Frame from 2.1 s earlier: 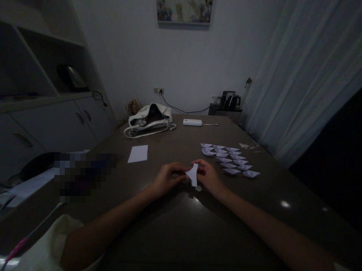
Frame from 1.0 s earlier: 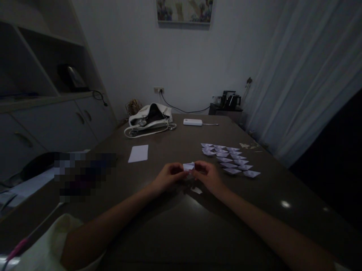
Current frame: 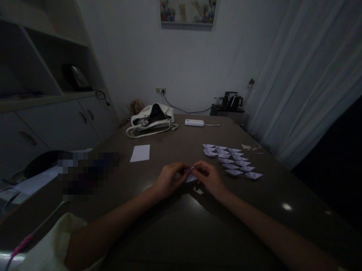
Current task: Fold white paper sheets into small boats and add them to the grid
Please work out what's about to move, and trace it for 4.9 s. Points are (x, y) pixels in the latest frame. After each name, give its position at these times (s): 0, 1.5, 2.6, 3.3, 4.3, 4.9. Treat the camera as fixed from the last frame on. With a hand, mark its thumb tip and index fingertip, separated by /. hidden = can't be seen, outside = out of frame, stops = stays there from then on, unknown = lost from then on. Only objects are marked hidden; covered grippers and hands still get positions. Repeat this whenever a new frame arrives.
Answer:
left hand: (189, 173)/(192, 170) (191, 170)/(191, 169) (191, 170)/(189, 172) (193, 176)/(190, 183) (188, 164)/(184, 174) (190, 169)/(184, 179)
right hand: (191, 170)/(193, 170) (191, 172)/(191, 169) (191, 171)/(193, 170) (191, 171)/(192, 174) (187, 179)/(190, 186) (187, 177)/(188, 186)

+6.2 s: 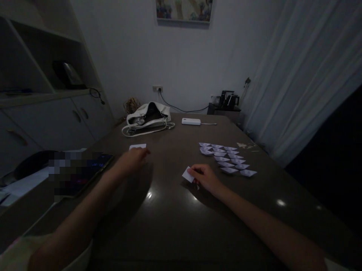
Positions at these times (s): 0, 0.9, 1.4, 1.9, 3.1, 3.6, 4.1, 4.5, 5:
left hand: (144, 157)/(148, 154) (95, 157)/(95, 151) unknown

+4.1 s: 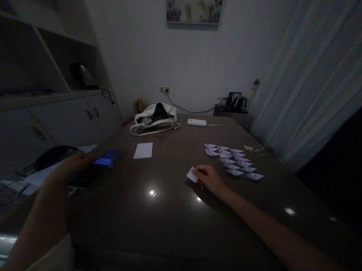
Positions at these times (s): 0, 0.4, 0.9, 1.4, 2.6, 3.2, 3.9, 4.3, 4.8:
left hand: (97, 157)/(93, 166) (103, 144)/(104, 142) (195, 173)/(191, 174) (189, 171)/(189, 171) (184, 180)/(184, 180) (185, 174)/(181, 176) (184, 172)/(179, 175) (184, 172)/(178, 175) (183, 171)/(177, 171)
right hand: (191, 169)/(193, 178) (191, 169)/(193, 177) (192, 168)/(193, 172) (193, 170)/(192, 169) (191, 180)/(190, 181) (191, 175)/(192, 177) (191, 173)/(194, 175) (192, 173)/(195, 175) (194, 175)/(195, 172)

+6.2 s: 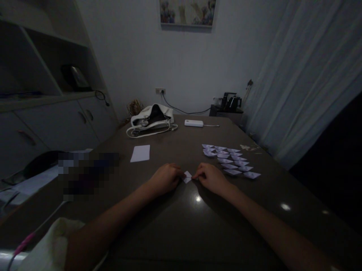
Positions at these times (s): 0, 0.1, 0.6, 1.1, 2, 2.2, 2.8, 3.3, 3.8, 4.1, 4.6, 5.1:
left hand: (177, 177)/(186, 178) (178, 177)/(186, 179) (184, 178)/(187, 177) (186, 177)/(186, 176) (189, 177)/(185, 182) (190, 176)/(186, 180) (181, 184)/(184, 184) (187, 182)/(185, 183) (187, 178)/(183, 181) (189, 180)/(185, 181) (189, 177)/(182, 182) (186, 177)/(179, 181)
right hand: (201, 176)/(192, 179) (200, 176)/(192, 179) (196, 176)/(192, 174) (190, 175)/(190, 177) (189, 176)/(190, 179) (189, 175)/(191, 178) (193, 184)/(193, 182) (193, 183)/(192, 183) (192, 178)/(193, 182) stops

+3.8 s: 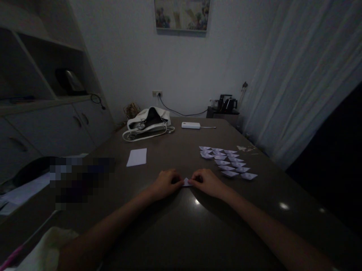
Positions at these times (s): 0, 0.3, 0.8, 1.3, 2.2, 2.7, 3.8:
folded white paper: (186, 182) (186, 183) (186, 182) (186, 182) (187, 176) (188, 174) (187, 179)
left hand: (184, 181)/(180, 184) (186, 183)/(182, 185) (187, 180)/(179, 185) (183, 180)/(176, 184) (183, 177)/(182, 179) (185, 177)/(187, 177) (188, 176)/(186, 182)
right hand: (189, 181)/(191, 185) (187, 182)/(188, 185) (186, 182)/(191, 186) (188, 181)/(192, 184) (186, 180)/(184, 172) (187, 174)/(190, 180) (187, 173)/(188, 177)

